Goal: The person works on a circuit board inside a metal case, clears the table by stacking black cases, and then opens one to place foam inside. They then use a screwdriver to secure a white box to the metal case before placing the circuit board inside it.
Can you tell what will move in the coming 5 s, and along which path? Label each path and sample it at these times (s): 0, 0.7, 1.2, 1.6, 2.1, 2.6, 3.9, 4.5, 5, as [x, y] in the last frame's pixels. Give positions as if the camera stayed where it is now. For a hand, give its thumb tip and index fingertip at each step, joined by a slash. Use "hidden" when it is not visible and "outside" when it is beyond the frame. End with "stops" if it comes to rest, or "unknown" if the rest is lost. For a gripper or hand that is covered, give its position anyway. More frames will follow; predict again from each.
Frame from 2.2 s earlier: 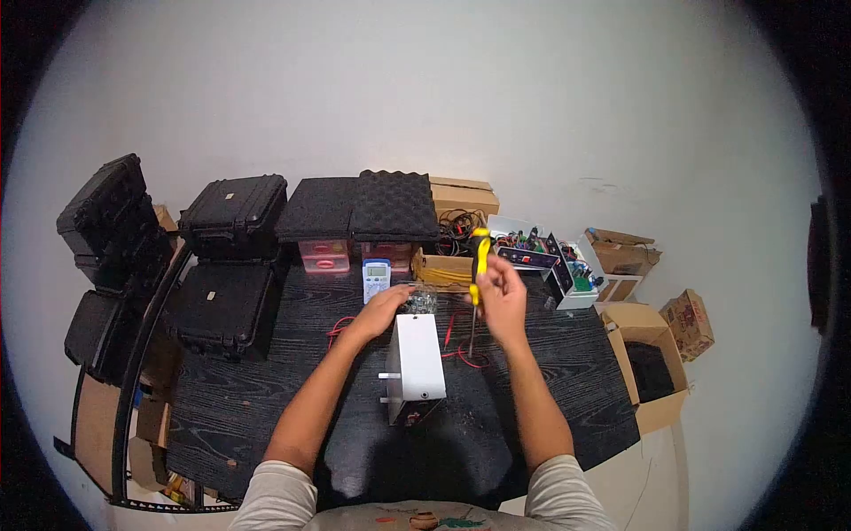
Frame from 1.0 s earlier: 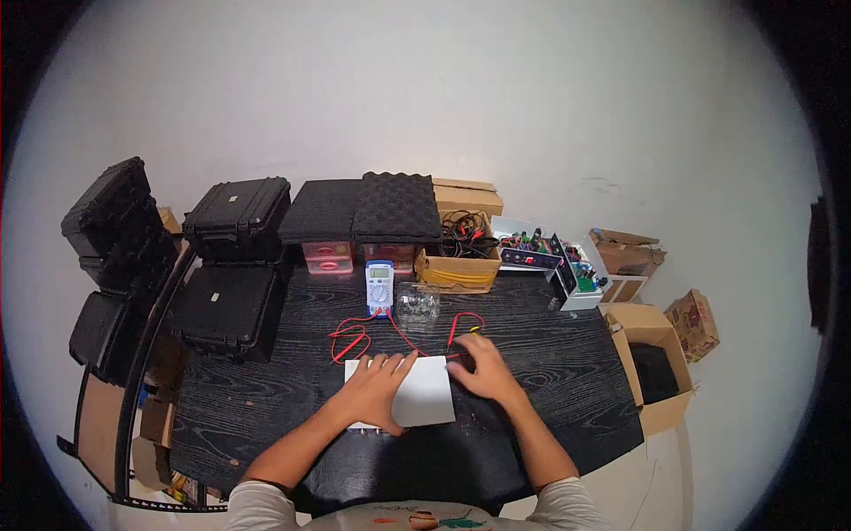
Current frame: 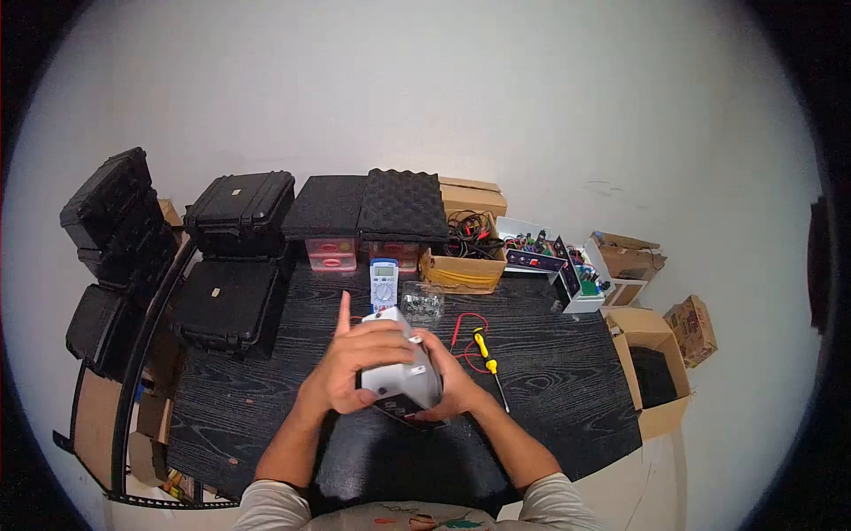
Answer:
yellow and black screwdriver: [489, 361] [489, 361] [492, 356] [517, 323] [491, 340] [484, 344] [470, 337] [477, 339] [468, 338]
white metal case: [400, 366] [416, 363] [424, 364] stops
left hand: [394, 394]/[410, 355] [427, 403]/[441, 381] [428, 406]/[455, 379] [429, 404]/[454, 379] [431, 402]/[451, 379] [431, 403]/[446, 377] [433, 409]/[424, 401] stops
right hand: [414, 419]/[414, 332] [430, 413]/[435, 324] [484, 351]/[494, 341] [524, 327]/[517, 290] [492, 351]/[490, 309] [482, 355]/[479, 318] [483, 349]/[457, 308] [485, 355]/[466, 322] [478, 355]/[458, 315]

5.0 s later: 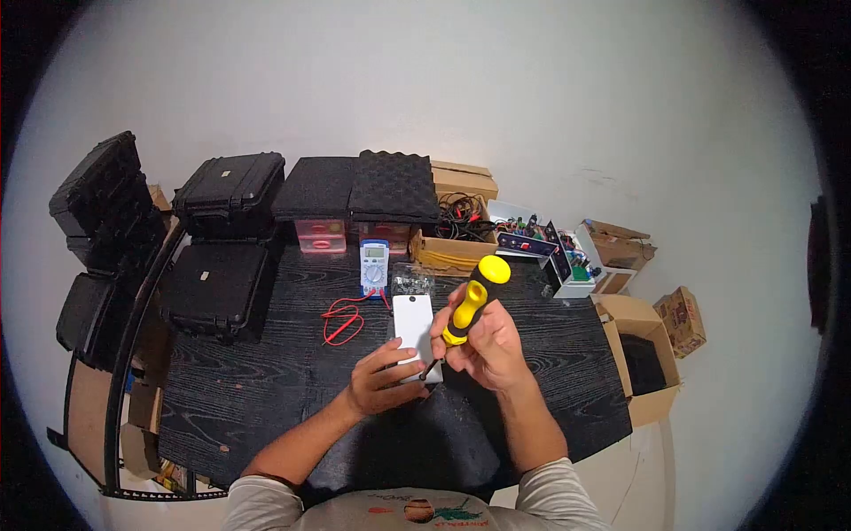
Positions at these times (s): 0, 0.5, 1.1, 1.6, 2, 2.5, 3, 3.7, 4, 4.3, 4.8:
yellow and black screwdriver: [463, 316] [472, 327] [471, 317] [471, 313] [467, 324] [472, 318] [473, 329] [466, 318] [471, 313] [470, 311] [476, 246]
right hand: [473, 333]/[452, 294] [489, 338]/[452, 305] [476, 333]/[453, 297] [470, 334]/[454, 301] [471, 339]/[457, 305] [478, 333]/[458, 297] [489, 329]/[459, 300] [468, 332]/[453, 303] [488, 327]/[457, 304] [485, 318]/[452, 288] [481, 251]/[465, 228]

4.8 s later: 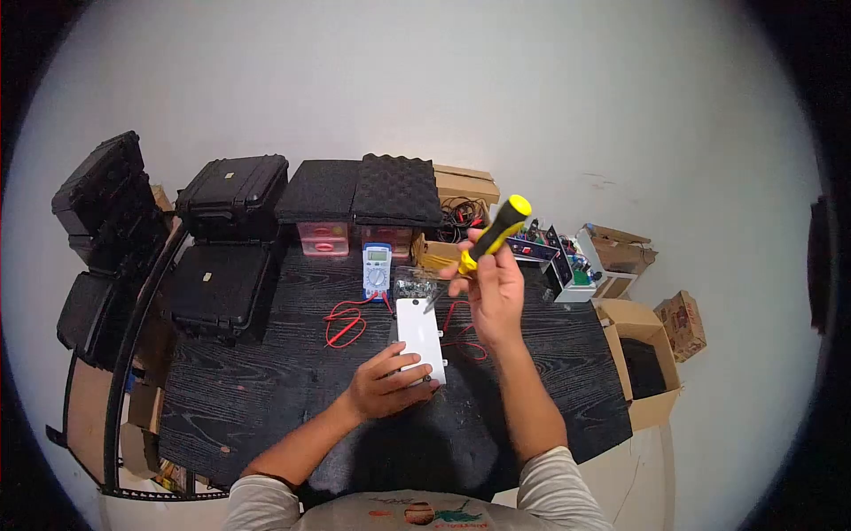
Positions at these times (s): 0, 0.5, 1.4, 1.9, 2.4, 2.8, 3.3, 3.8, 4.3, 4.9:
yellow and black screwdriver: [479, 250] [452, 236] [461, 242] [484, 312] [479, 321] [470, 312] [481, 246] [447, 236] [440, 240] [433, 227]
left hand: [430, 396]/[435, 385] [429, 394]/[440, 387] [431, 392]/[432, 375] [423, 400]/[430, 389] [424, 394]/[431, 388] [424, 395]/[435, 385] [410, 375]/[422, 357] [390, 271]/[412, 288] [402, 313]/[403, 301] [404, 322]/[411, 307]
right hand: [484, 255]/[468, 233] [457, 239]/[443, 222] [460, 246]/[456, 224] [489, 321]/[477, 289] [493, 327]/[470, 287] [472, 334]/[459, 280] [486, 253]/[482, 221] [447, 244]/[443, 218] [429, 250]/[428, 223] [435, 235]/[432, 213]

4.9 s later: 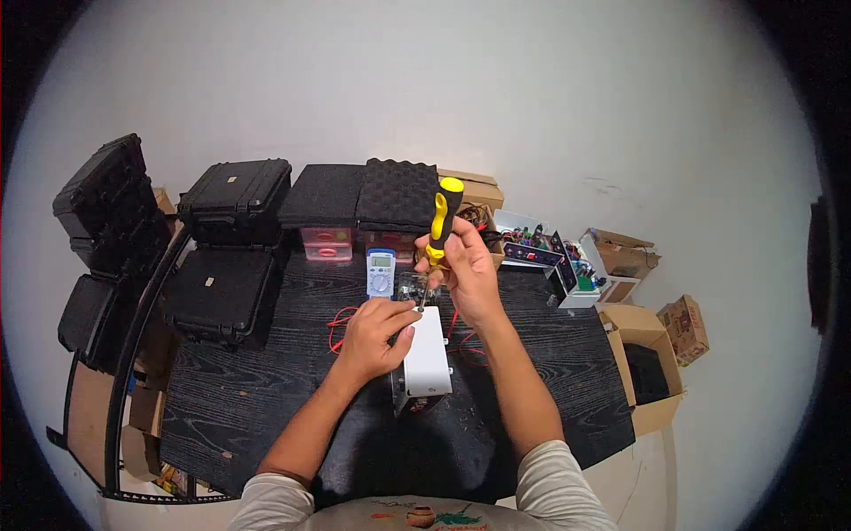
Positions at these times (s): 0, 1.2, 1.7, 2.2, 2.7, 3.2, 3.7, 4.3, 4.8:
right hand: [441, 243]/[438, 220] [435, 240]/[431, 223] [421, 249]/[428, 220] [420, 255]/[436, 223] [429, 244]/[445, 218] [440, 240]/[430, 232] [429, 243]/[423, 230] [428, 240]/[422, 228] [435, 234]/[421, 222]

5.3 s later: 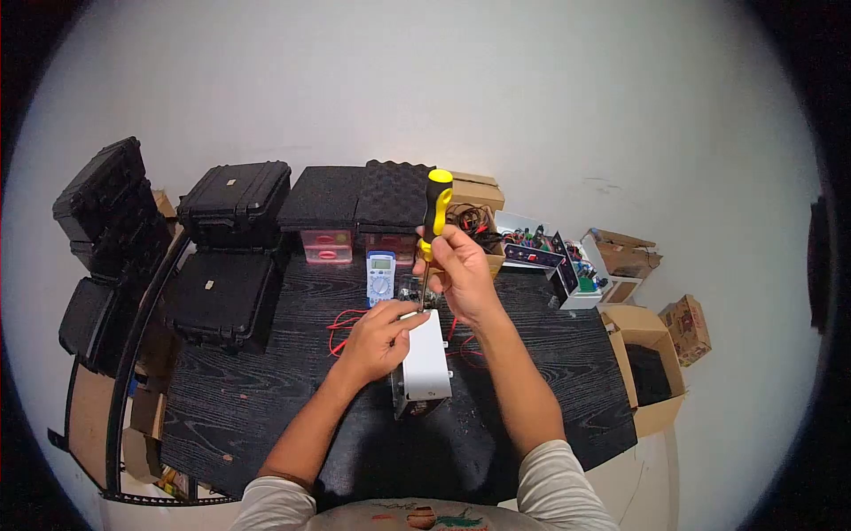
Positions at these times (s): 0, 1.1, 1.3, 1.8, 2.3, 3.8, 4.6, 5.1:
yellow and black screwdriver: [432, 231] [484, 227] [486, 259] [483, 344] stops
white metal case: [424, 362] [424, 362] [424, 362] [424, 362] [417, 365] [405, 394] stops
left hand: [404, 333]/[425, 314] [402, 325]/[424, 303] [404, 288]/[421, 280] [433, 315]/[438, 294] [443, 356]/[436, 302] [358, 376]/[356, 343] [366, 434]/[357, 357] [367, 436]/[356, 357]
right hand: [440, 234]/[426, 232] [492, 229]/[479, 213] [489, 252]/[484, 251] [473, 341]/[487, 340] [441, 410]/[443, 340] [389, 430]/[393, 363] [367, 401]/[371, 361] [365, 406]/[367, 359]

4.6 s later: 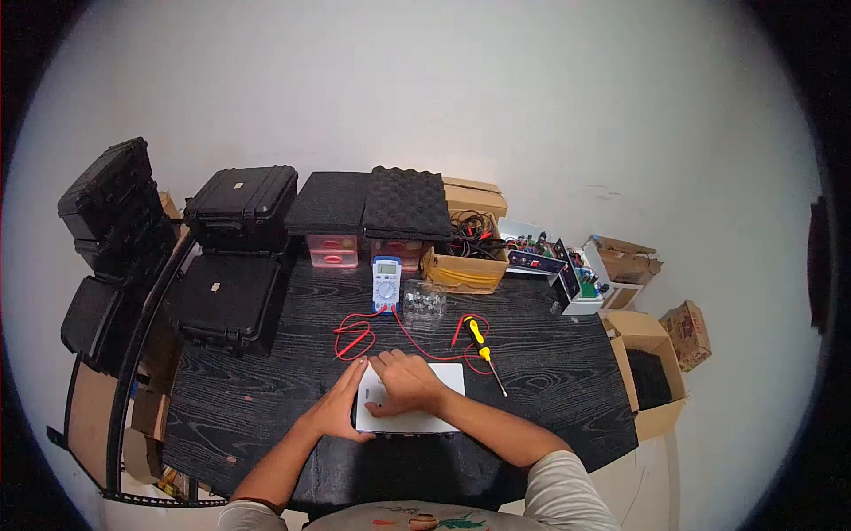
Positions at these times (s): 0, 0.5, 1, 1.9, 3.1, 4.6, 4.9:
left hand: [372, 436]/[364, 360] [372, 438]/[362, 360] [371, 438]/[363, 358] [420, 433]/[436, 358] [426, 432]/[442, 360] [430, 438]/[445, 366] [417, 432]/[412, 354]
right hand: [373, 404]/[378, 364] [372, 408]/[374, 361] [379, 408]/[374, 361] [472, 385]/[461, 388] [455, 382]/[453, 395] [454, 360]/[449, 375] [456, 359]/[450, 373]

